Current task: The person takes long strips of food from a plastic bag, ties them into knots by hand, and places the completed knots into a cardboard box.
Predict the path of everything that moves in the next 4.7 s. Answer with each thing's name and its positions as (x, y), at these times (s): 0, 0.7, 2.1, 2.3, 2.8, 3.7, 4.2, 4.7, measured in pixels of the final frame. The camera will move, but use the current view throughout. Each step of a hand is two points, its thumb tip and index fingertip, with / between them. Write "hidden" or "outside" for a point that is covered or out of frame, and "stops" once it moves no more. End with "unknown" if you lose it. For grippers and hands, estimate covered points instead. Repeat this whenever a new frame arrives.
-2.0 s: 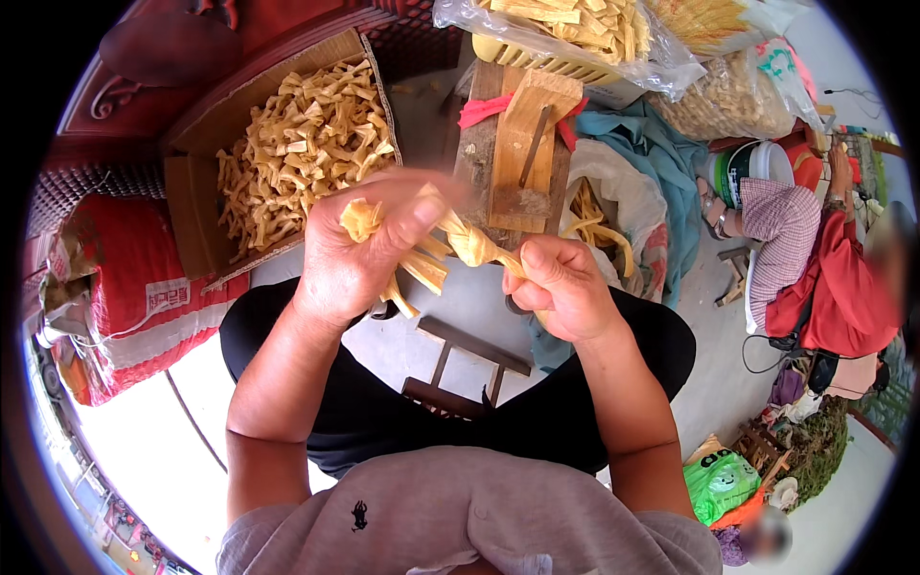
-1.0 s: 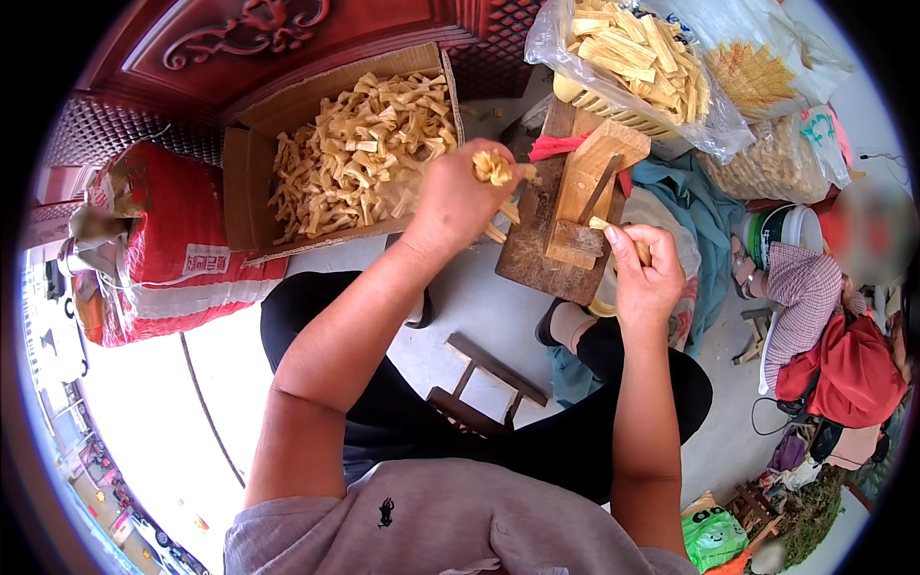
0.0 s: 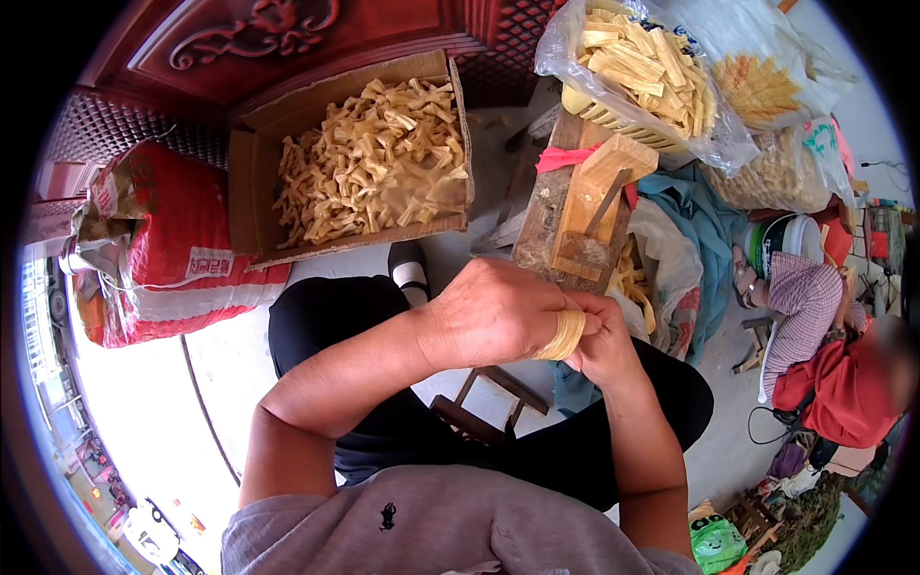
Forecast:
long yellow tofu skin strip: (565, 335) (542, 283) (640, 284) (632, 293) (526, 342) (557, 308) (552, 306) (603, 230)
bunch of tofu skin knots: hidden hidden (503, 262) (504, 368) (488, 365) (463, 270) (509, 274) (533, 219)
left hand: (555, 360)/(571, 329) (533, 292)/(547, 282) (543, 246)/(548, 243) (544, 345)/(534, 355) (521, 356)/(544, 321) (523, 262)/(526, 262) (553, 307)/(546, 292) (571, 214)/(565, 213)
right hand: (548, 322)/(545, 322) (541, 297)/(552, 304) (564, 279)/(574, 257) (562, 318)/(560, 306) (517, 341)/(523, 354) (580, 300)/(551, 347) (560, 302)/(543, 330) (611, 228)/(633, 237)

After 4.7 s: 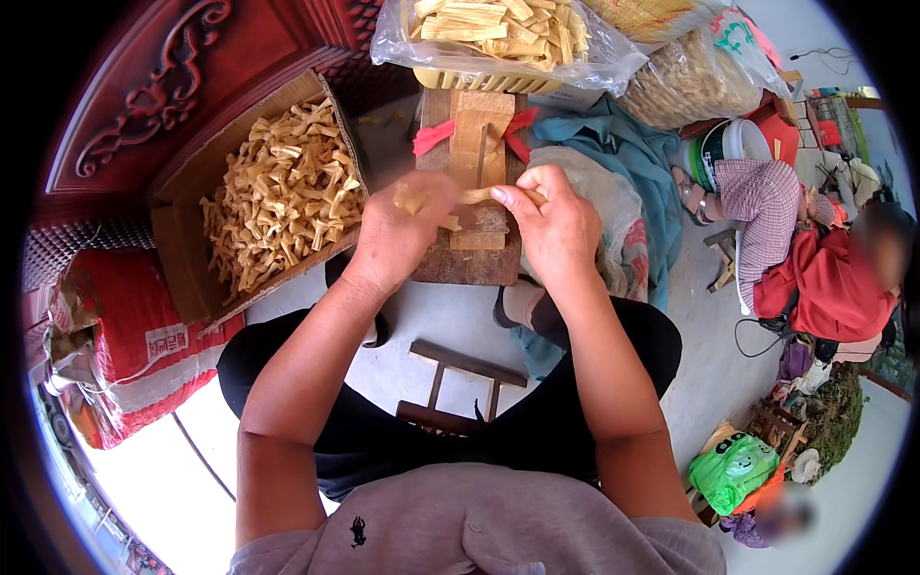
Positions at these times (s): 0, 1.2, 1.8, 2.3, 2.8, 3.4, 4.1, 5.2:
long yellow tofu skin strip: (496, 194) (451, 304) (447, 272) (449, 283) (484, 194) (475, 330) (445, 280) (473, 243)
bunch of tofu skin knots: (418, 207) (423, 333) (433, 313) (362, 281) (426, 211) (449, 314) (429, 309) (390, 252)
left hand: (455, 190)/(451, 191) (447, 325)/(456, 288) (432, 299)/(439, 287) (411, 256)/(415, 257) (453, 190)/(451, 185) (482, 311)/(476, 330) (444, 289)/(452, 257) (430, 233)/(431, 225)
right hand: (505, 190)/(533, 192) (444, 313)/(431, 311) (442, 285)/(458, 289) (469, 271)/(459, 321) (503, 191)/(526, 198) (475, 271)/(464, 256) (468, 259)/(457, 258) (490, 239)/(496, 249)

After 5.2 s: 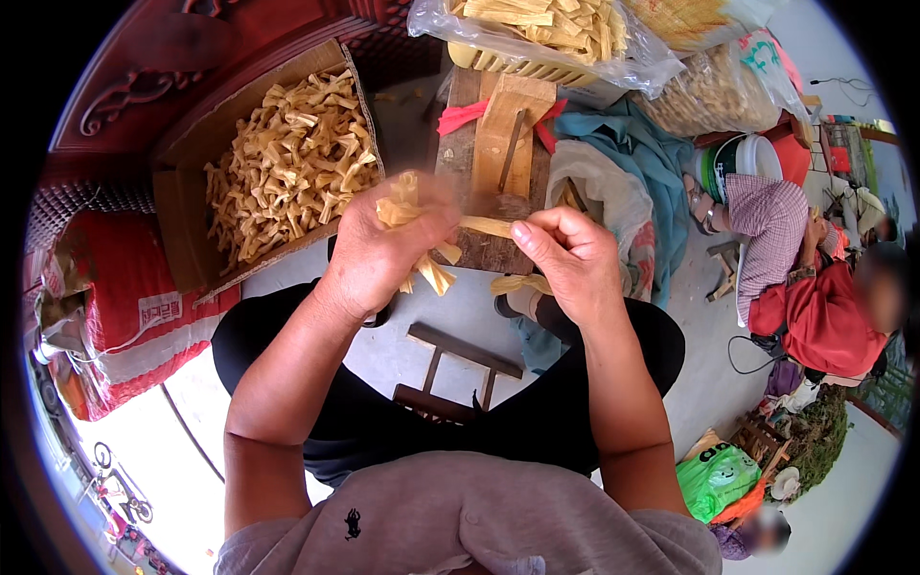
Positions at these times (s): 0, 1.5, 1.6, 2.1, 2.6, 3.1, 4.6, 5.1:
long yellow tofu skin strip: (497, 229) (487, 260) (473, 256) (465, 256) (497, 268) (535, 254) (520, 354) (459, 280)
bunch of tofu skin knots: (411, 230) (446, 277) (448, 272) (452, 295) (396, 260) (421, 258) (457, 421) (443, 318)
left hand: (455, 214)/(456, 207) (457, 257)/(473, 226) (453, 270)/(473, 245) (448, 283)/(455, 271) (444, 236)/(443, 218) (461, 217)/(467, 217) (508, 457)/(524, 448) (475, 290)/(471, 251)
right hand: (515, 227)/(518, 237) (493, 240)/(478, 242) (481, 248)/(477, 246) (472, 270)/(478, 278) (510, 241)/(492, 297) (557, 243)/(525, 271) (505, 265)/(540, 282) (481, 253)/(467, 263)

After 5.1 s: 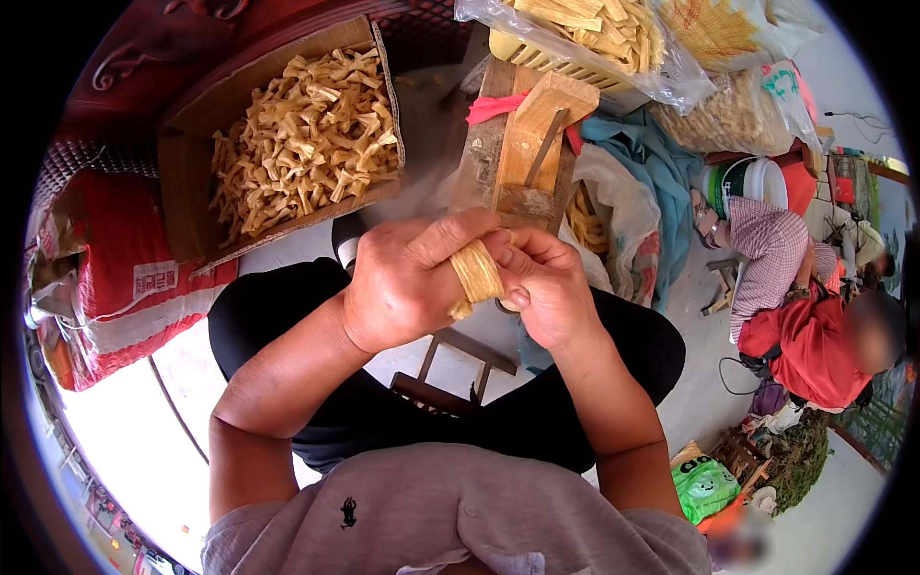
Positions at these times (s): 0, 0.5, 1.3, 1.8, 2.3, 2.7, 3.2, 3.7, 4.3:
long yellow tofu skin strip: (479, 270) (489, 252) (522, 215) (578, 156) (559, 210) (530, 175) (542, 175) (570, 173) (610, 114)
bunch of tofu skin knots: (460, 308) (473, 293) (439, 215) (445, 171) (467, 219) (468, 181) (479, 176) (319, 111) hidden
left hand: (494, 282)/(496, 242) (473, 279)/(481, 262) (481, 198)/(475, 192) (481, 156)/(472, 162) (506, 199)/(505, 195) (497, 171)/(491, 165) (490, 166)/(478, 162) (332, 103)/(308, 91) (308, 83)/(322, 68)
right hand: (504, 245)/(487, 254) (491, 257)/(501, 277) (550, 219)/(540, 220) (584, 169)/(580, 165) (547, 206)/(538, 200) (550, 176)/(548, 172) (550, 173)/(556, 167) (577, 176)/(577, 168) (614, 134)/(621, 127)

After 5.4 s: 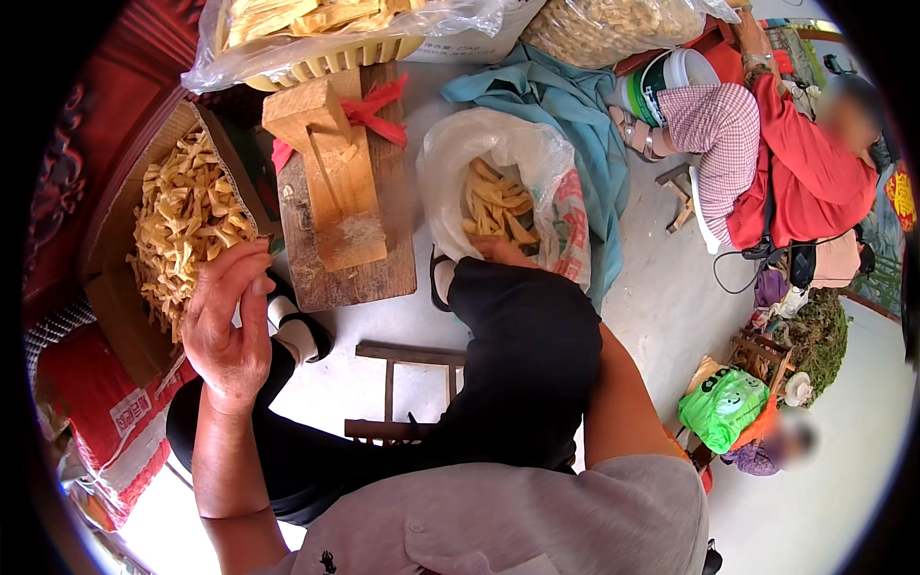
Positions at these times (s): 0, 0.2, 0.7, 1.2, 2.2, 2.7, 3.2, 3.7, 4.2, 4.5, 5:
long yellow tofu skin strip: hidden hidden (511, 203) (693, 303) (529, 343) (326, 349) (334, 308) (365, 342) (369, 353) (368, 301) (386, 321)
left hand: (255, 274)/(262, 261) (277, 275)/(286, 259) (289, 291)/(294, 273) (349, 327)/(349, 301) (363, 373)/(363, 369) (277, 291)/(313, 269) (255, 265)/(271, 239) (368, 333)/(388, 341) (342, 354)/(331, 344) (335, 327)/(310, 307) (366, 323)/(359, 308)
right hand: (482, 247)/(474, 236) (485, 245)/(486, 234) (518, 216)/(521, 219) (740, 365)/(679, 335) (770, 254)/(736, 199) (302, 341)/(312, 328) (338, 315)/(340, 301) (332, 342)/(355, 336) (350, 331)/(350, 344) (389, 238)/(368, 237) (370, 294)/(368, 280)

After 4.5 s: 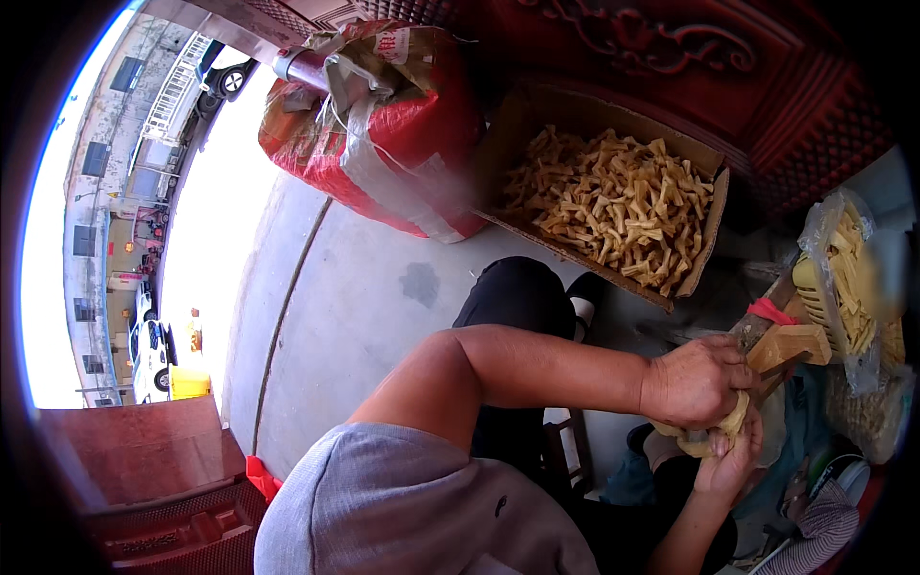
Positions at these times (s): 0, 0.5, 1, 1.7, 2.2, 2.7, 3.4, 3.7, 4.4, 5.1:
long yellow tofu skin strip: (723, 427) (699, 439) (726, 421) (764, 386) (705, 466) (705, 453) (710, 429) (726, 429) (770, 398) (699, 468)
small bunch of tofu skin knots: hidden hidden hidden (735, 340) (720, 432) (713, 421) (702, 404) (707, 365) (730, 327) (681, 465)
left hand: (716, 421)/(723, 400) (697, 428)/(703, 418) (736, 407)/(740, 393) (745, 350)/(738, 338) (713, 467)/(700, 470) (702, 440)/(707, 425) (720, 411)/(726, 411) (733, 404)/(733, 385) (743, 341)/(736, 335) (678, 502)/(689, 499)
right hand: (751, 415)/(743, 400) (715, 421)/(708, 409) (743, 418)/(705, 436) (773, 389)/(775, 399) (735, 450)/(735, 446) (727, 436)/(708, 419) (729, 413)/(701, 422) (747, 417)/(706, 437) (765, 381)/(770, 392) (734, 426)/(731, 434)

